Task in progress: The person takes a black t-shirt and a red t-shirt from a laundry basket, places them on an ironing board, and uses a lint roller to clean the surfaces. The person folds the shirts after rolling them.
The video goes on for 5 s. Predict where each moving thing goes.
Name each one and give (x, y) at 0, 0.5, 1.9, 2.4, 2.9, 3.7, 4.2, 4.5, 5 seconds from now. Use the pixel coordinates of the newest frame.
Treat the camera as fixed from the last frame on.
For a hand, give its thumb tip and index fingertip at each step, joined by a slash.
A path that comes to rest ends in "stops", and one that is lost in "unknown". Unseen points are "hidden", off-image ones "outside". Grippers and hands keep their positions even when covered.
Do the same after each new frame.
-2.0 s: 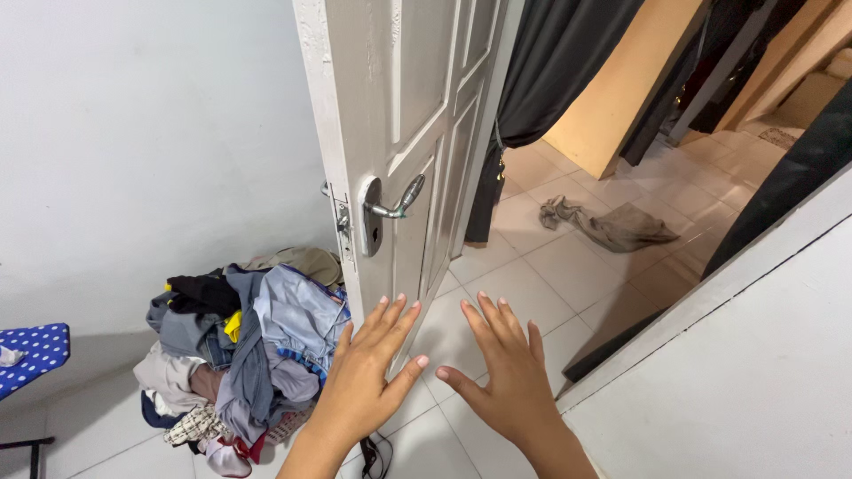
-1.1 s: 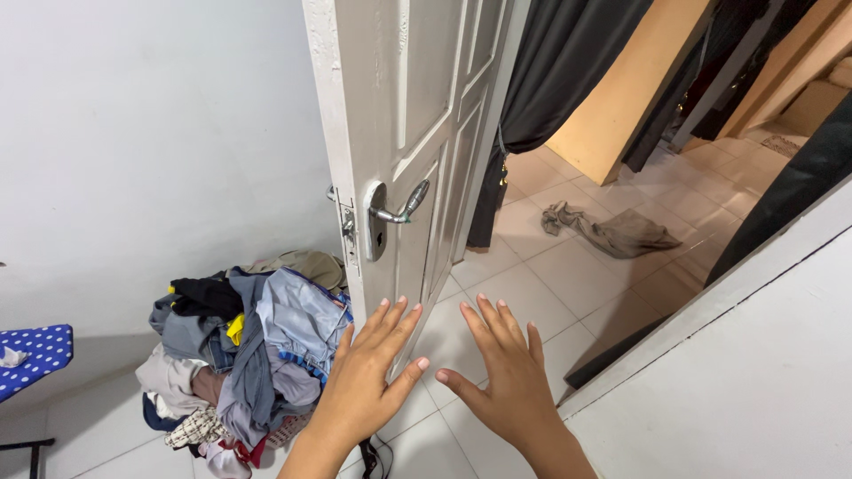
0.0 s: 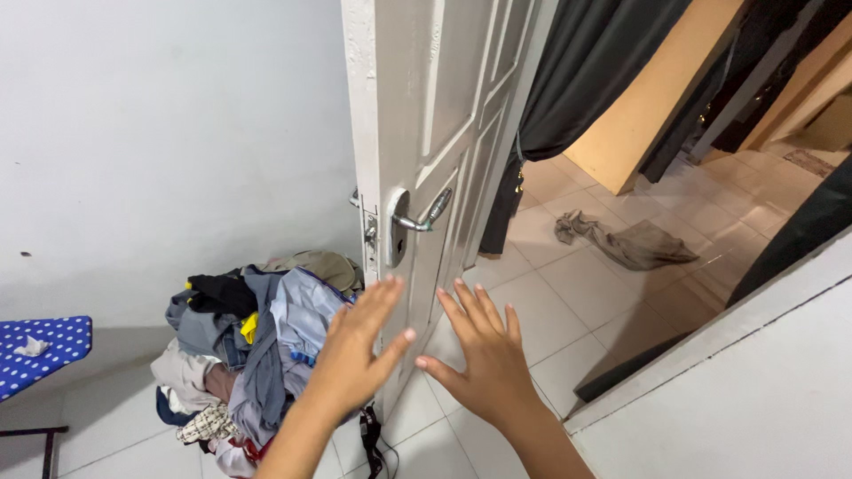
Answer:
white panelled door: (439, 166) (447, 164) (646, 179) (645, 157) (634, 150) (634, 152) (629, 154) (621, 155) (627, 174)
left hand: (408, 338)/(396, 284) (394, 267)/(363, 218) (617, 247)/(621, 222) (643, 257)/(634, 236) (652, 245)/(640, 235) (670, 246)/(662, 227) (670, 247)/(657, 230) (667, 248)/(657, 228) (490, 268)/(484, 232)
right hand: (417, 365)/(444, 292) (379, 341)/(406, 272) (631, 288)/(684, 240) (648, 284)/(681, 237) (647, 278)/(675, 228) (651, 277)/(683, 231) (653, 278)/(682, 233) (652, 279)/(683, 231) (519, 287)/(543, 242)

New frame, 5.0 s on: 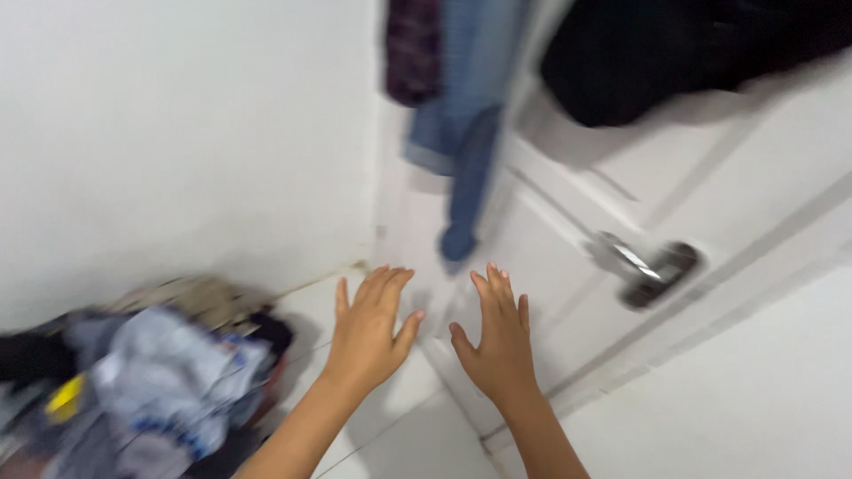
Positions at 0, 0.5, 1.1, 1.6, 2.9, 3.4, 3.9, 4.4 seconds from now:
left hand: (418, 315)/(408, 273) outside/(34, 448) outside outside outside outside outside outside
right hand: (455, 329)/(476, 275) (177, 426)/(180, 352) outside outside outside outside outside outside

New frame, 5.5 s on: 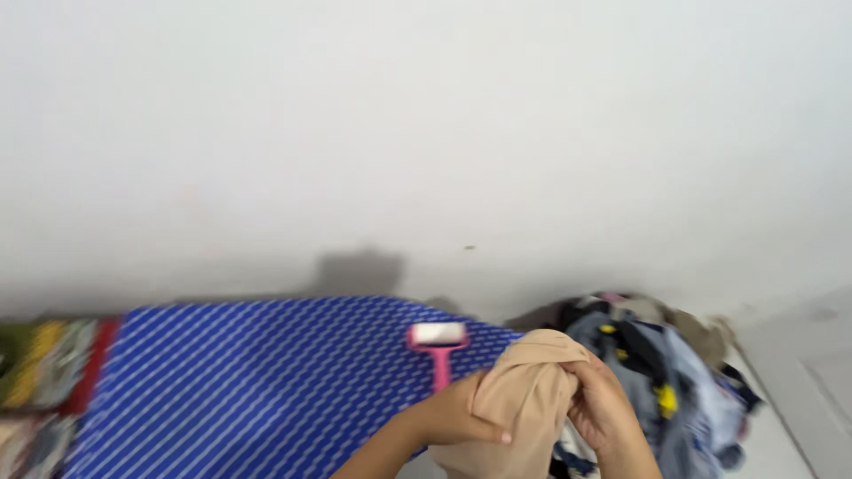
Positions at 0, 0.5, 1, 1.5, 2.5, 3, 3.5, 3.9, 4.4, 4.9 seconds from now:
beige garment: (523, 406) (617, 385) (619, 341) stops
black garment with red print: outside outside outside outside outside outside (270, 400) (292, 337) (294, 342) (304, 319)
left hand: (503, 438)/(502, 379) (608, 377)/(598, 356) (365, 406)/(368, 396) outside outside outside (285, 407)/(274, 376) (268, 338)/(246, 303) (268, 306)/(264, 287) (299, 293)/(287, 282)
right hand: (567, 359)/(554, 345) (692, 377)/(699, 367) (388, 393)/(385, 374) outside outside outside (302, 384)/(307, 344) (374, 303)/(367, 301) (317, 284)/(303, 284) (343, 292)/(347, 284)

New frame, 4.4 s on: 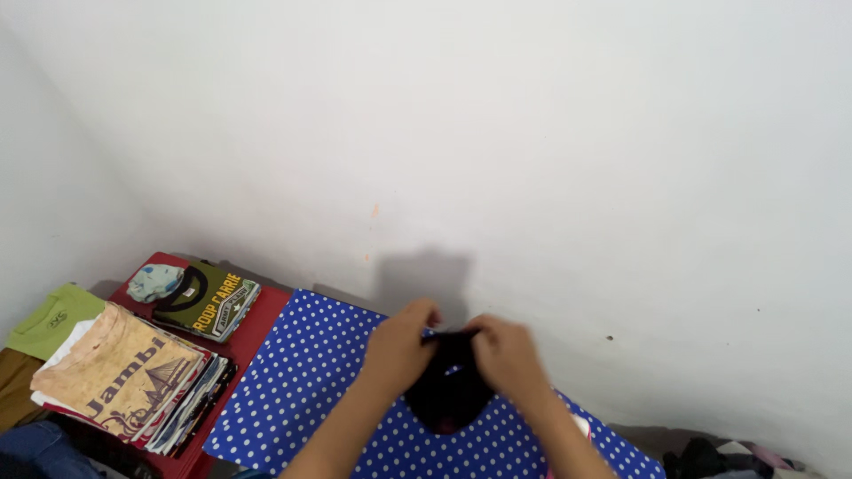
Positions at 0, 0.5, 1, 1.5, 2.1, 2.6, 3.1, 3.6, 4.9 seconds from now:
black garment with red print: (449, 382) (449, 352) (467, 372) (447, 369) (434, 368) (432, 387) (430, 380) (427, 381) (417, 365)
left hand: (432, 335)/(434, 315) (453, 325)/(442, 308) (425, 335)/(460, 335) (411, 320)/(412, 323) (361, 357)/(380, 326) (377, 387)/(370, 390) (369, 410)/(371, 357) (369, 406)/(381, 371) (379, 419)/(379, 406)
right hand: (482, 331)/(467, 324) (493, 340)/(497, 332) (517, 340)/(488, 340) (486, 349)/(493, 353) (417, 447)/(415, 407) (497, 399)/(508, 400) (497, 406)/(503, 403) (496, 407)/(499, 399) (475, 403)/(466, 383)

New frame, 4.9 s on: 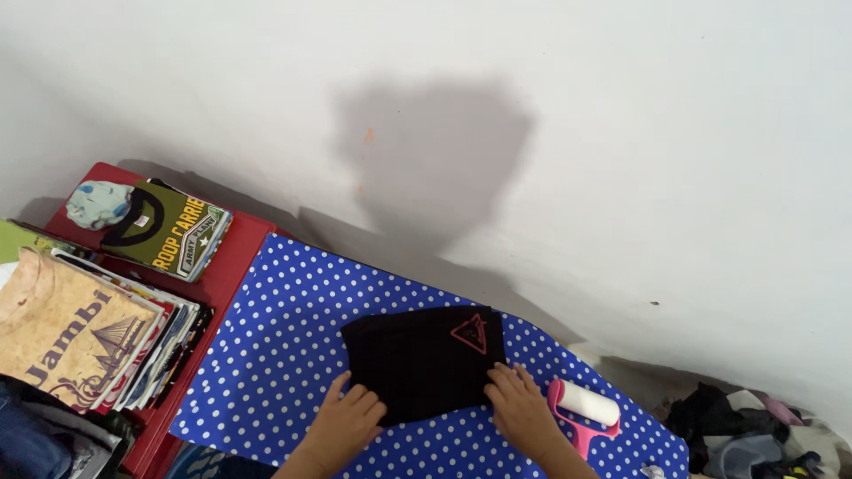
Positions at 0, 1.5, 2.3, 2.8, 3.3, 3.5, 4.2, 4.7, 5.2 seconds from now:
black garment with red print: (426, 362) (432, 380) (432, 380) (432, 380) (432, 380) (432, 380) (438, 388) (429, 383) (434, 377)
pink lint roller: (586, 420) (576, 404) (473, 407) (481, 361) (482, 352) (544, 361) (568, 382) stops
left hand: (382, 431)/(380, 414) (367, 415)/(374, 376) (351, 430)/(368, 375) (364, 383)/(380, 340) (361, 383)/(379, 329) (360, 383)/(378, 330) (402, 339)/(400, 330) (390, 330)/(388, 326) (382, 338)/(378, 325)
right hand: (498, 409)/(487, 387) (575, 439)/(589, 423) (499, 419)/(482, 400) (506, 372)/(495, 353) (510, 361)/(494, 348) (570, 378)/(566, 357) (502, 351)/(503, 341) (498, 344)/(501, 339) (502, 342)/(505, 335)

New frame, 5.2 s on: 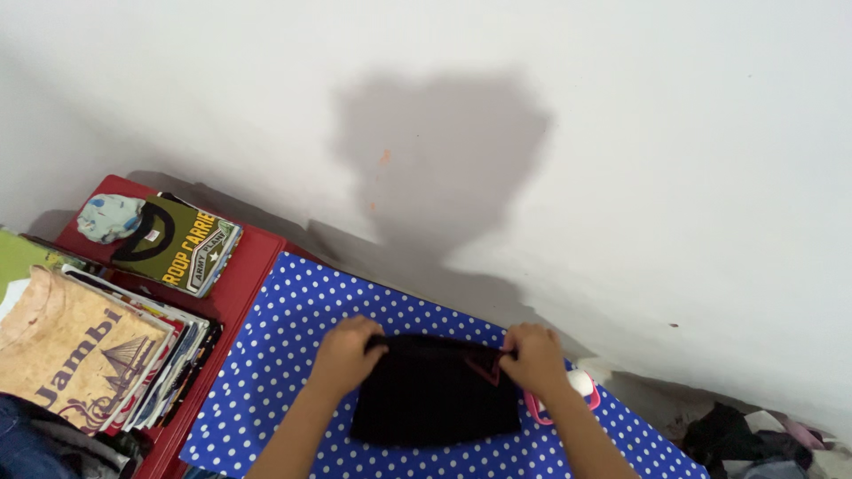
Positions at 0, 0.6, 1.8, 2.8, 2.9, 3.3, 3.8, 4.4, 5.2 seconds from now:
black garment with red print: (437, 389) (438, 392) (419, 408) stops
pink lint roller: (576, 395) (576, 395) (407, 403) (412, 364) (438, 363) (565, 395) (417, 404) (480, 410) (560, 431)
left hand: (385, 347)/(381, 334) (357, 445)/(363, 427) (347, 413)/(372, 364) (364, 397)/(375, 340) (358, 397)/(377, 338) (356, 406)/(381, 346) (358, 420)/(368, 365) (351, 421)/(368, 373) (344, 425)/(364, 376)
right hand: (506, 354)/(509, 347) (504, 444)/(496, 437) (432, 413)/(416, 390) (439, 369)/(421, 349) (465, 372)/(447, 355) (580, 406)/(568, 383) (438, 408)/(426, 393) (502, 422)/(494, 407) (573, 436)/(559, 414)

